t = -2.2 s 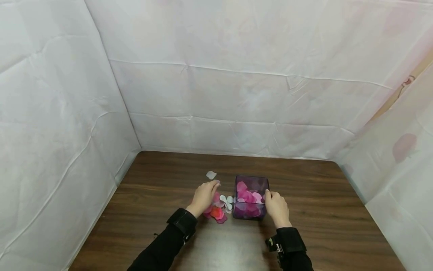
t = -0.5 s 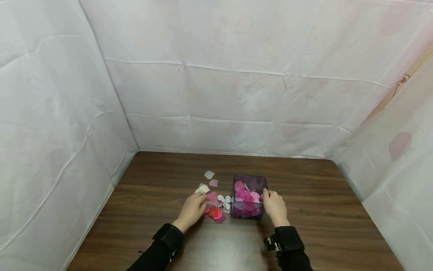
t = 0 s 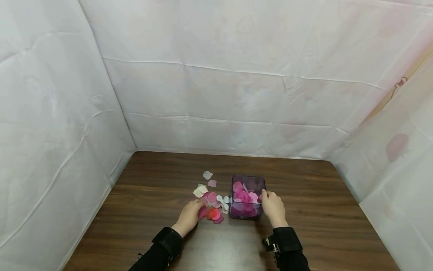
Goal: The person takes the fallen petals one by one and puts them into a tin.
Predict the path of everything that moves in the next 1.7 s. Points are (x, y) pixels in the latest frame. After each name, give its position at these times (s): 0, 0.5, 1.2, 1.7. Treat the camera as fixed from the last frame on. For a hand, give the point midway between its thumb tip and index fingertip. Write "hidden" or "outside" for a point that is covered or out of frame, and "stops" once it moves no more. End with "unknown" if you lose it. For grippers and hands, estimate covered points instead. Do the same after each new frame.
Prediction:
pink petal: (203, 212) (204, 208) (238, 182) hidden
left hand: (200, 211) (204, 206) (236, 180) (252, 190)

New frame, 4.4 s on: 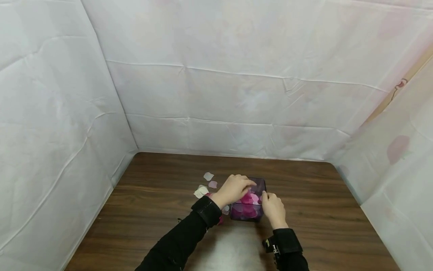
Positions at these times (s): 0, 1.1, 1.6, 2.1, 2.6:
white lobed petal: hidden (226, 202) (225, 184) (244, 180) (258, 197)
left hand: (252, 186) (222, 203) (222, 187) (244, 179) (249, 188)

